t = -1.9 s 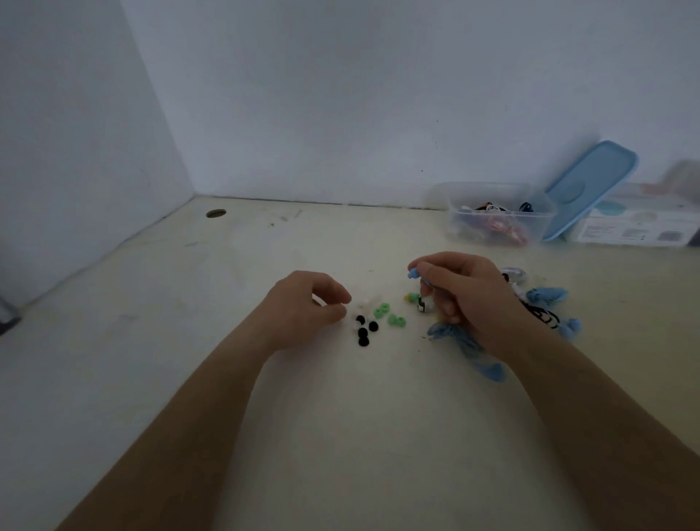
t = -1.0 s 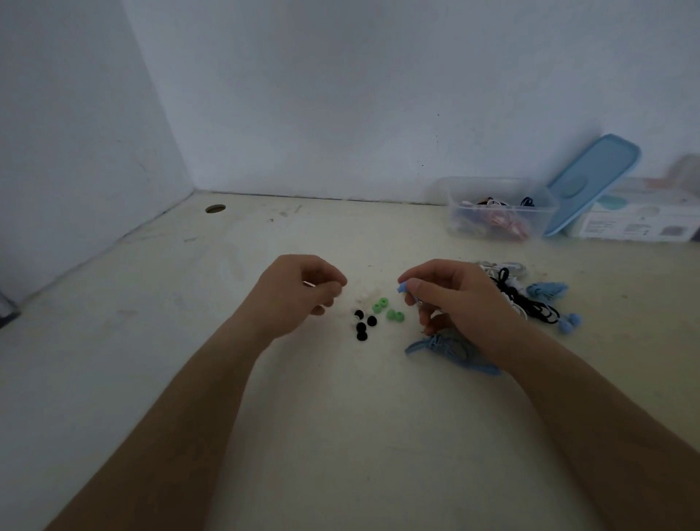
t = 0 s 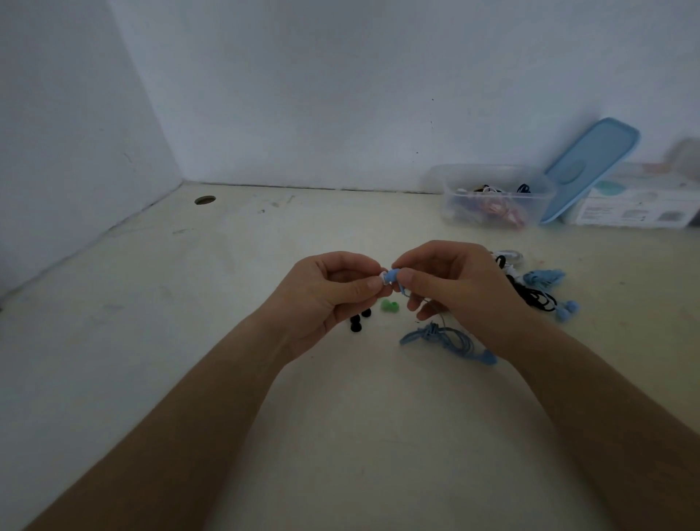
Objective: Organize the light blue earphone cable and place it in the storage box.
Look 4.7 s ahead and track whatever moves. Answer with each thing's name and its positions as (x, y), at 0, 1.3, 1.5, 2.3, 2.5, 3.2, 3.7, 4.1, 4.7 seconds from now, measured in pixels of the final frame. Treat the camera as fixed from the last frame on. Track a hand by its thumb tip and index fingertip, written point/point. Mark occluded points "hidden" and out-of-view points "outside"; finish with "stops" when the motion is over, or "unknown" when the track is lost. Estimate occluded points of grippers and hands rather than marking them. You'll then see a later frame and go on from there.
left hand: (378, 285)/(381, 271) (382, 285)/(381, 274) (382, 286)/(382, 275) (382, 285)/(381, 274) (382, 284)/(380, 273) (382, 285)/(382, 273) (383, 283)/(383, 271) (383, 282)/(384, 270) (392, 276)/(402, 259)
right hand: (399, 273)/(393, 270) (402, 277)/(394, 274) (401, 277)/(394, 275) (400, 276)/(396, 276) (401, 275)/(396, 274) (401, 276)/(396, 273) (402, 274)/(397, 271) (402, 274)/(396, 272) (406, 269)/(412, 269)

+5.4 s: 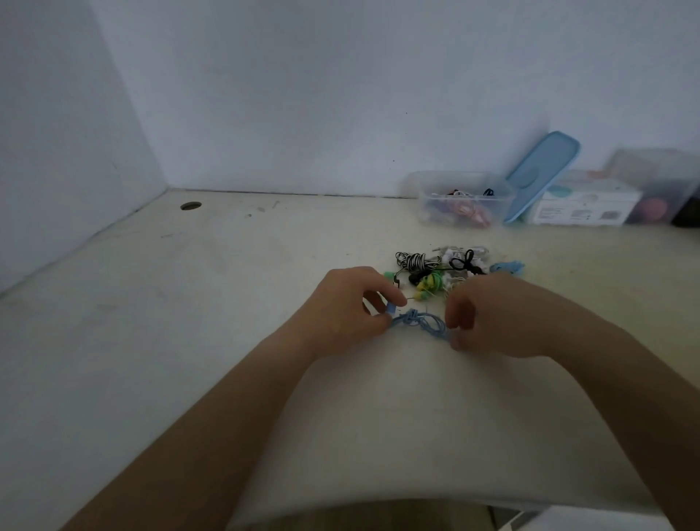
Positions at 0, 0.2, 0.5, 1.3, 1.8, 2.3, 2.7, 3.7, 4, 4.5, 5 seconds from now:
light blue earphones, loosely tied: (419, 321) (420, 320) (406, 303) (396, 311) (392, 316) stops
left hand: (386, 313)/(404, 305) (385, 318)/(403, 308) (389, 319)/(393, 309) (338, 299)/(347, 299) (332, 302)/(342, 298) (338, 302)/(343, 299) (332, 299)/(344, 298) (364, 273)/(367, 261) (370, 276)/(368, 260) stops
right hand: (445, 338)/(449, 328) (452, 332)/(450, 325) (429, 277)/(422, 259) (392, 260)/(387, 256) (388, 270)/(381, 263) stops

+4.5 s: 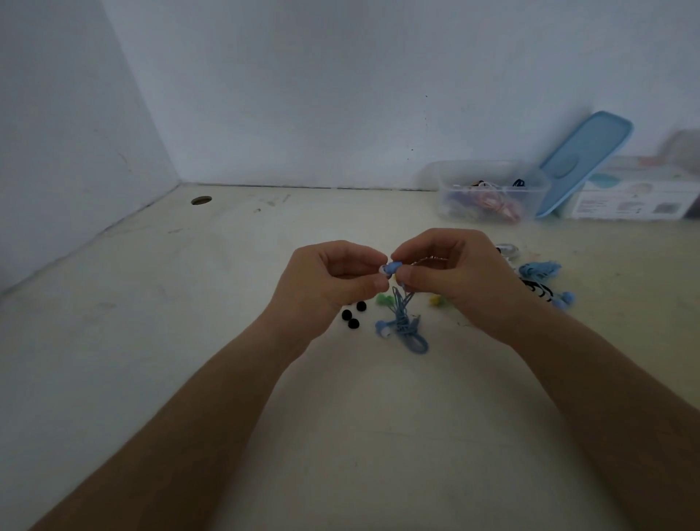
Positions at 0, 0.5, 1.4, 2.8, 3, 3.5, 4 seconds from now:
left hand: (382, 284)/(383, 263) (381, 278)/(381, 264) (389, 281)/(384, 269) (390, 280)/(385, 269) (390, 281)/(385, 269) (390, 282)/(386, 269) (395, 275)/(400, 255)

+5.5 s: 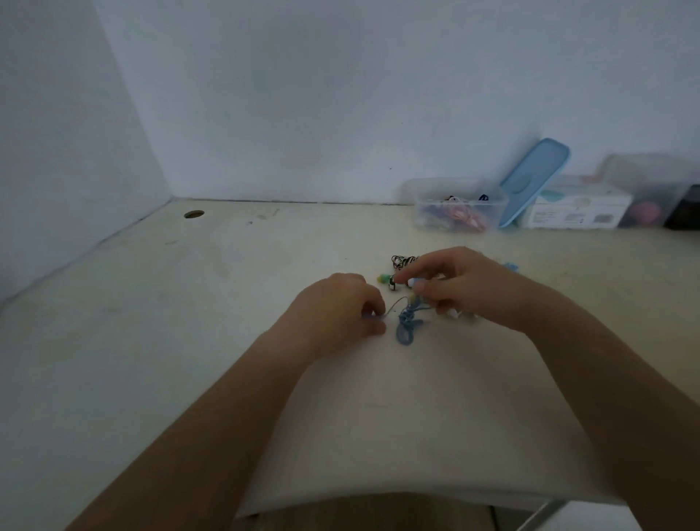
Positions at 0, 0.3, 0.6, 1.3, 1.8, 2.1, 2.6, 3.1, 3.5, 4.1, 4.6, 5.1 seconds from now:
light blue earphones, loosely tied: (407, 319) (418, 317) (456, 243) (472, 200) (472, 200) (472, 200) (472, 200) hidden hidden hidden hidden hidden
light blue earphones, tightly wound: (503, 271) (503, 271) (503, 271) (503, 271) (503, 271) (507, 269) (512, 220) (421, 252) (407, 264) (425, 322) (421, 315) (417, 314)
left hand: (385, 321)/(385, 307) (403, 310)/(397, 299) (424, 220)/(425, 219) (446, 168)/(448, 173) (468, 205)/(471, 216) (472, 253)/(477, 255) (461, 241)/(463, 241) (417, 273)/(432, 255) (391, 277)/(394, 271) (389, 283)/(397, 285) (379, 284)/(386, 280) (394, 261)/(400, 263)
right hand: (411, 284)/(398, 282) (443, 291)/(437, 278) (476, 200)/(472, 193) (480, 156)/(490, 143) (502, 204)/(496, 205) (491, 272)/(492, 266) (519, 201)/(515, 205) (435, 245)/(437, 247) (414, 253)/(427, 255) (391, 301)/(397, 288) (400, 286)/(395, 283) (395, 268)/(396, 269)

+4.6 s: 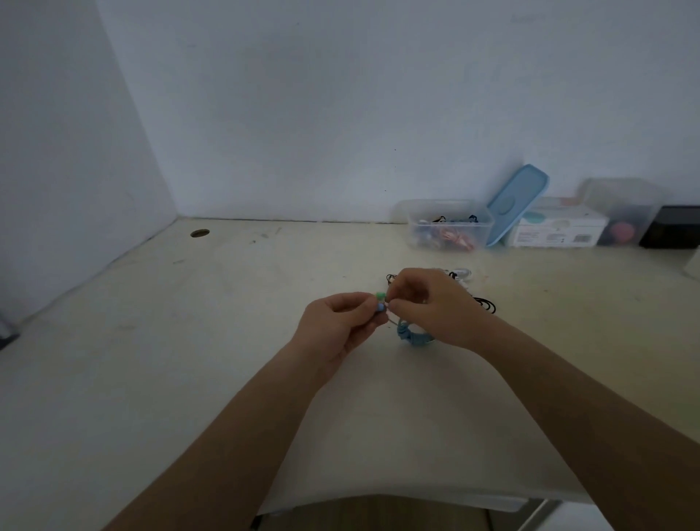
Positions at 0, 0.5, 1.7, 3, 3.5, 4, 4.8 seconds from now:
light blue earphones, tightly wound: (412, 332) (409, 331) (381, 309) stops
left hand: (375, 303)/(380, 300) (387, 283)/(393, 285) (329, 295)/(341, 291) (326, 286)/(340, 285) (363, 288)/(363, 281) (366, 294)/(359, 283) (361, 286)/(366, 280)
right hand: (393, 305)/(389, 303) (389, 289)/(389, 289) (383, 271)/(375, 274) (384, 275)/(376, 278) (376, 281)/(375, 281) stops

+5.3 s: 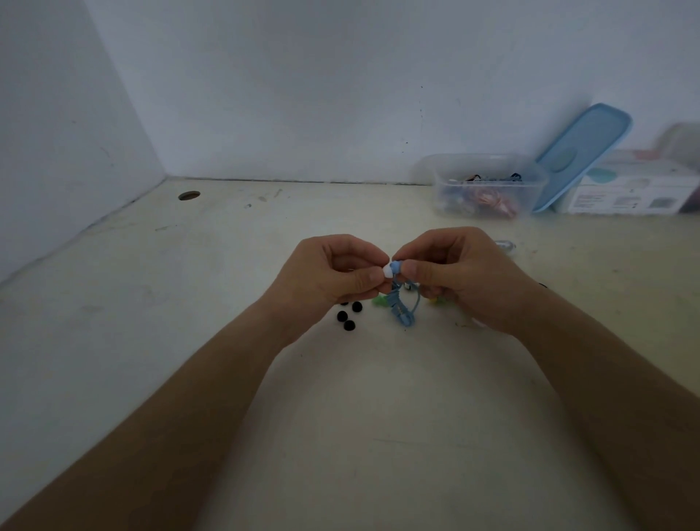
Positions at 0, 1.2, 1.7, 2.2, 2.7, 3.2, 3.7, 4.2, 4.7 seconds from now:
light blue earphones, tightly wound: (402, 301) (405, 299) (419, 281) (453, 318) (426, 313) stops
white silicone ear tip: (388, 270) (395, 265) (378, 245) hidden hidden hidden hidden hidden hidden
white silicone ear tip: hidden hidden hidden hidden hidden hidden (368, 271) (382, 273) (386, 272)
left hand: (386, 274)/(387, 262) (393, 265)/(406, 248) (377, 248)/(385, 230) (418, 327)/(424, 307) (322, 290)/(328, 280) (326, 295)/(334, 282) (366, 281)/(369, 265) (375, 280)/(381, 265) (384, 282)/(382, 265)
right hand: (403, 268)/(393, 267) (416, 258)/(401, 261) (454, 259)/(428, 235) (426, 249)/(413, 255) (409, 256)/(399, 251) (405, 263)/(396, 259) (400, 276)/(395, 270) stops

